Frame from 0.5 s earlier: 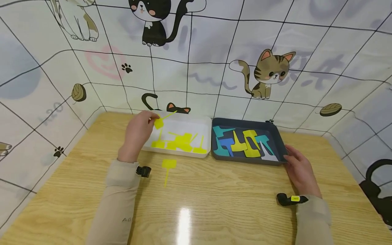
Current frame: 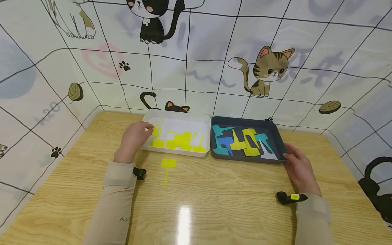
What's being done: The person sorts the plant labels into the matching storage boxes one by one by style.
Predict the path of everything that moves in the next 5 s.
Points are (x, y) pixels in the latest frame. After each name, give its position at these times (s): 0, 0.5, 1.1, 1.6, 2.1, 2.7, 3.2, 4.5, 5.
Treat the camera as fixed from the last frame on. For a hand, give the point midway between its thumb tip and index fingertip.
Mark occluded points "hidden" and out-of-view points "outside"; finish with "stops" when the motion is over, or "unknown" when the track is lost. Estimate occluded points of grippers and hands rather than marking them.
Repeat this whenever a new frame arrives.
yellow T-shaped plant label with thin stem: (168, 164) (168, 164) (168, 164) (168, 164) (168, 164) (168, 164) (168, 164) (170, 168) (171, 177)
left hand: (155, 129) (154, 133) (150, 134) (151, 137) (149, 135) (162, 148) (169, 161) (171, 166) (174, 170)

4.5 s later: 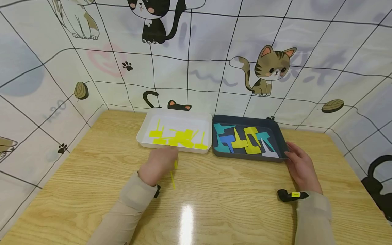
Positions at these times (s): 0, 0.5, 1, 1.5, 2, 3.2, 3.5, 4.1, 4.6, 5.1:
yellow T-shaped plant label with thin stem: (174, 164) (176, 172) (181, 170) (185, 160) (172, 137) (168, 133) stops
left hand: (175, 164) (178, 168) (181, 166) (184, 157) (176, 135) (170, 133) (170, 136) (170, 137) (170, 137) (171, 141)

